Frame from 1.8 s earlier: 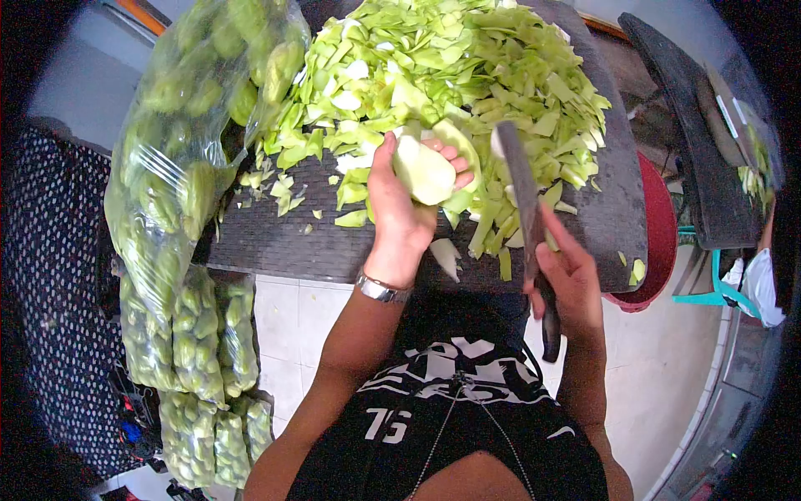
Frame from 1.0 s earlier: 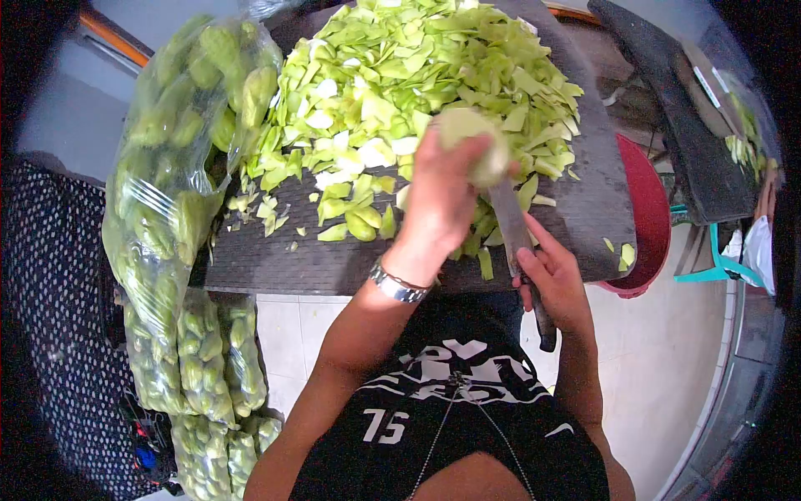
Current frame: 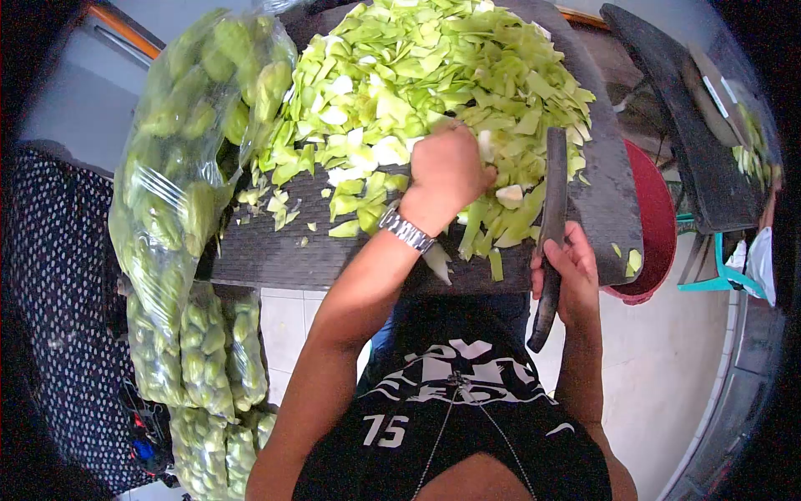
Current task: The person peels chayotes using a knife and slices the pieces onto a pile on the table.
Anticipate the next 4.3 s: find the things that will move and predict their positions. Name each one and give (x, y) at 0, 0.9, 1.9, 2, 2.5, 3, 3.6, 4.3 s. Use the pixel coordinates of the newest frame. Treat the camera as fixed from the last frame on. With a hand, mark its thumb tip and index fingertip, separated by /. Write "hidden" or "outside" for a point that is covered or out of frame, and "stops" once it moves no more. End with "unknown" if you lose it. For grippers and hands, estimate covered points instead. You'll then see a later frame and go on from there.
large kitchen knife: (552, 235) (453, 230) (445, 243) (444, 246) (442, 245) (438, 242) (485, 234) (485, 245)
peeled chayote half: (481, 155) (430, 183) (373, 177) (374, 175) (388, 181) (389, 189) (390, 195) (402, 178)
left hand: (492, 169)/(456, 150) (401, 155)/(433, 153) (333, 154)/(372, 142) (334, 152)/(372, 141) (344, 160)/(385, 149) (341, 172)/(383, 159) (332, 164)/(385, 153) (372, 142)/(410, 131)
right hand: (548, 242)/(549, 232) (443, 262)/(478, 204) (471, 285)/(452, 245) (470, 288)/(450, 248) (467, 285)/(447, 244) (465, 278)/(445, 239) (501, 266)/(495, 231) (496, 263)/(491, 208)

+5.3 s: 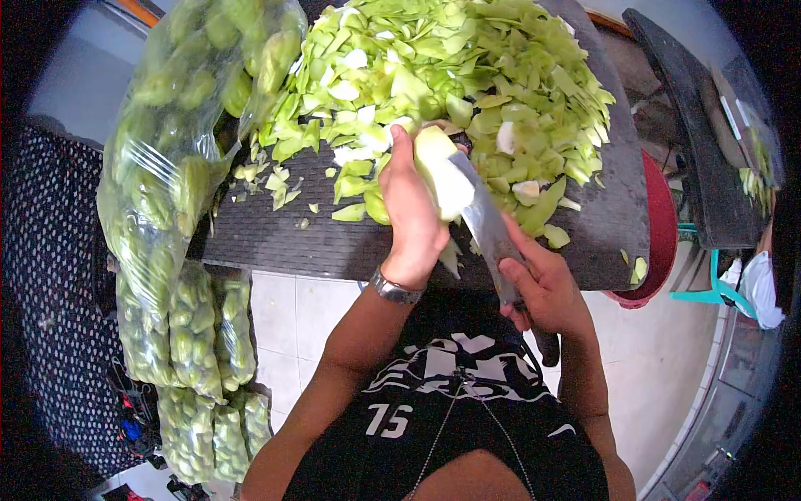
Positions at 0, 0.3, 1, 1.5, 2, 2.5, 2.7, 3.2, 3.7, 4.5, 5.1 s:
large kitchen knife: (499, 250) (502, 245) (558, 235) (487, 237) (478, 241) (470, 233) (476, 231) (513, 237) (501, 242) (494, 250) (511, 240)
peeled chayote half: (442, 173) (437, 171) (432, 190) (423, 174) (416, 168) (423, 176) (421, 180) (430, 186) (432, 181) (417, 172) (417, 171)
left hand: (390, 130)/(441, 127) (396, 130)/(445, 133) (407, 150)/(446, 146) (382, 136)/(422, 127) (369, 137)/(408, 127) (371, 149)/(411, 137) (372, 149)/(412, 139) (400, 144)/(429, 140) (406, 139)/(437, 138) (386, 149)/(404, 124) (385, 138)/(411, 125)
right hand: (503, 267)/(498, 220) (517, 253)/(495, 223) (567, 227)/(550, 209) (514, 274)/(497, 231) (515, 281)/(486, 242) (515, 273)/(476, 234) (520, 276)/(482, 234) (515, 258)/(520, 205) (517, 270)/(510, 220) (499, 269)/(496, 223) (528, 273)/(521, 222)

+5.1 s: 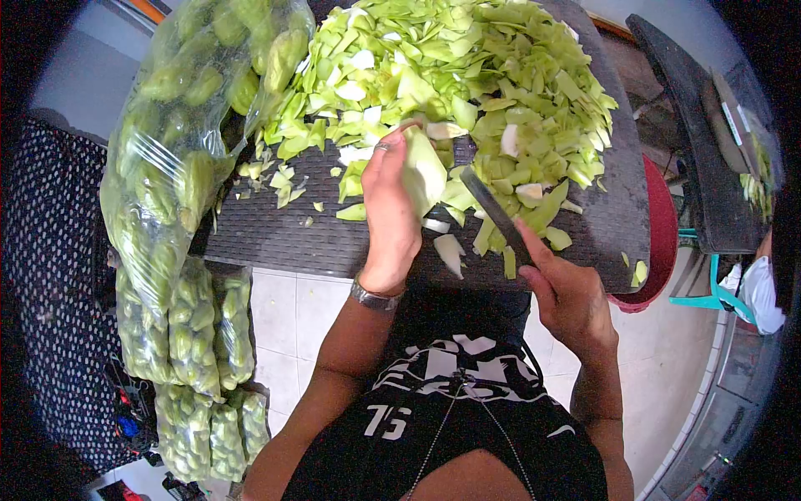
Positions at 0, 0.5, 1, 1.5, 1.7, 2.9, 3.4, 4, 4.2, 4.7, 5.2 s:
large kitchen knife: (514, 240) (499, 240) (507, 243) (500, 253) (516, 250) (528, 257) (530, 239) (530, 237) (530, 239) (534, 242) (543, 241)
peeled chayote half: (423, 172) (430, 177) (437, 181) (438, 173) (436, 180) (645, 181) hidden hidden hidden hidden hidden
left hand: (392, 138)/(417, 126) (403, 140)/(435, 135) (417, 139)/(445, 139) (404, 142)/(443, 137) (399, 143)/(437, 138) (654, 180)/(649, 171) (391, 77)/(413, 104) (257, 78)/(231, 95) (259, 80)/(238, 95) (258, 79)/(240, 90) (256, 82)/(244, 98)
right hand: (531, 274)/(525, 223) (506, 264)/(508, 209) (522, 270)/(517, 220) (505, 277)/(503, 235) (519, 262)/(512, 223) (528, 243)/(523, 229) (527, 243)/(530, 212) (529, 245)/(531, 213) (527, 248)/(529, 216) (531, 251)/(532, 218) (541, 247)/(539, 217)

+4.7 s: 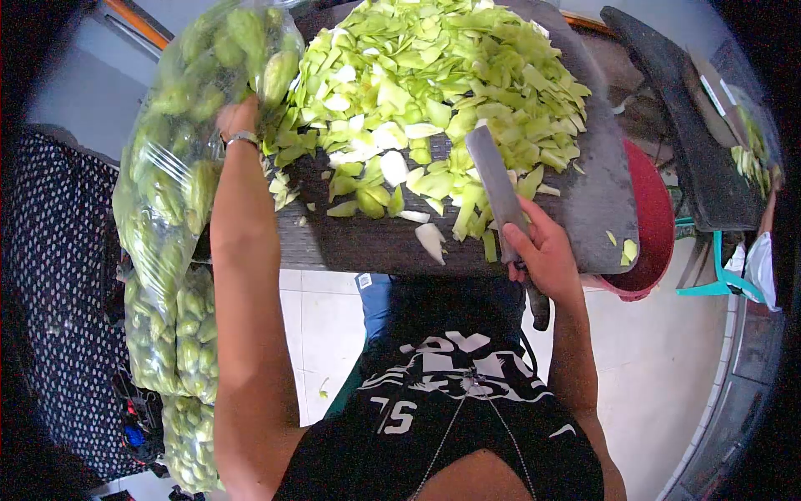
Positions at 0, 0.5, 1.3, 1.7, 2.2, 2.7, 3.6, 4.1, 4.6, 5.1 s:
large kitchen knife: (511, 223) (519, 220) (449, 195) (426, 214) (424, 210) (511, 141) (504, 154) (467, 189) (447, 227) (447, 189)
whole green chayote: (245, 95) (252, 110) (394, 161) (410, 179) (405, 175) (368, 177) (373, 166) (409, 195) (419, 180) (401, 181)
left hand: (257, 98)/(241, 109) (254, 98)/(243, 114) (422, 202)/(402, 152) (445, 211)/(413, 153) (450, 220)/(421, 162) (400, 187)/(397, 163) (343, 150)/(409, 142) (421, 188)/(442, 166) (436, 193)/(423, 154) (443, 233)/(419, 160)
right hand: (507, 230)/(509, 201) (516, 225)/(515, 200) (454, 221)/(482, 188) (436, 238)/(471, 196) (434, 239)/(475, 199) (519, 148)/(539, 164) (514, 163)/(525, 184) (476, 205)/(505, 195) (451, 253)/(482, 205) (462, 198)/(487, 176)

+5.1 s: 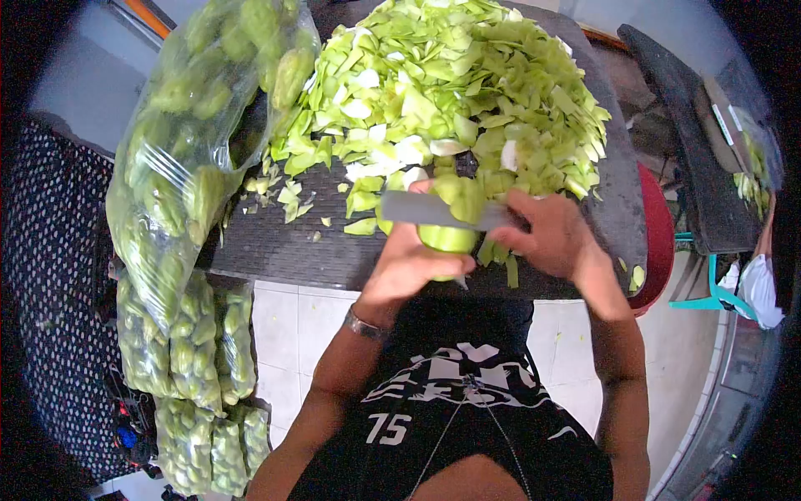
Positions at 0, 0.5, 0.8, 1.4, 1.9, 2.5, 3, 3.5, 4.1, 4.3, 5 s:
large kitchen knife: (478, 217) (539, 175) (498, 212) (478, 255) (531, 193) (511, 216) (470, 258) (506, 215) (549, 185) (554, 192) (537, 205)
whole green chayote: (449, 219) (410, 214) (435, 231) (462, 226) (431, 254) (434, 221) (468, 217) (444, 237) (429, 225) (422, 217) (428, 180)
left hand: (478, 266)/(452, 185) (409, 220)/(433, 185) (445, 241)/(446, 195) (480, 268)/(451, 195) (448, 291)/(424, 214) (383, 187)/(435, 184) (425, 198)/(479, 194) (407, 202)/(458, 202) (382, 205)/(443, 194) (336, 194)/(421, 177) (375, 176)/(447, 159)
right hand: (495, 229)/(518, 206) (551, 188)/(569, 199) (512, 234)/(539, 220) (490, 275)/(521, 229) (534, 201)/(557, 205) (519, 236)/(536, 233) (476, 284)/(514, 241) (511, 237)/(536, 213) (564, 198)/(576, 209) (564, 209)/(565, 221) (548, 225)/(548, 247)

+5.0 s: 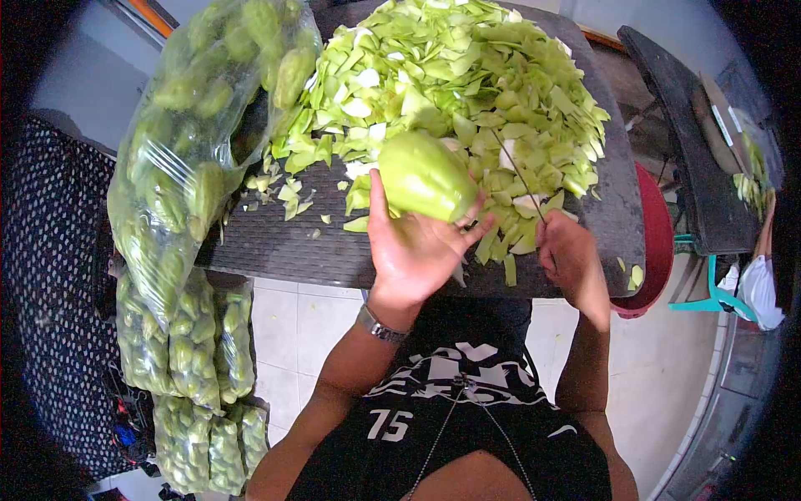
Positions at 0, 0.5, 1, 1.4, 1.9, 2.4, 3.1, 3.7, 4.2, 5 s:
large kitchen knife: (534, 203) (527, 203) (500, 229) (479, 249) (481, 237) (490, 216) (533, 204) (449, 243) (489, 226) (456, 268)
whole green chayote: (427, 177) (431, 208) (463, 207) (472, 211) (469, 225) (460, 234) (444, 204) (448, 199) (451, 229) (449, 208)
left hand: (375, 172)/(446, 156) (379, 171)/(446, 158) (420, 184)/(465, 175) (442, 192)/(473, 178) (427, 202)/(461, 178) (429, 210)/(461, 190) (407, 188)/(439, 182) (411, 185)/(449, 176) (415, 193)/(460, 190) (411, 185)/(449, 174)
right hand: (546, 222)/(546, 245) (542, 224)/(541, 244) (499, 264)/(527, 225) (478, 284)/(510, 240) (484, 272)/(515, 234) (500, 242)/(524, 218) (531, 225)/(534, 195) (469, 290)/(468, 243) (500, 269)/(502, 226) (480, 299)/(475, 259)

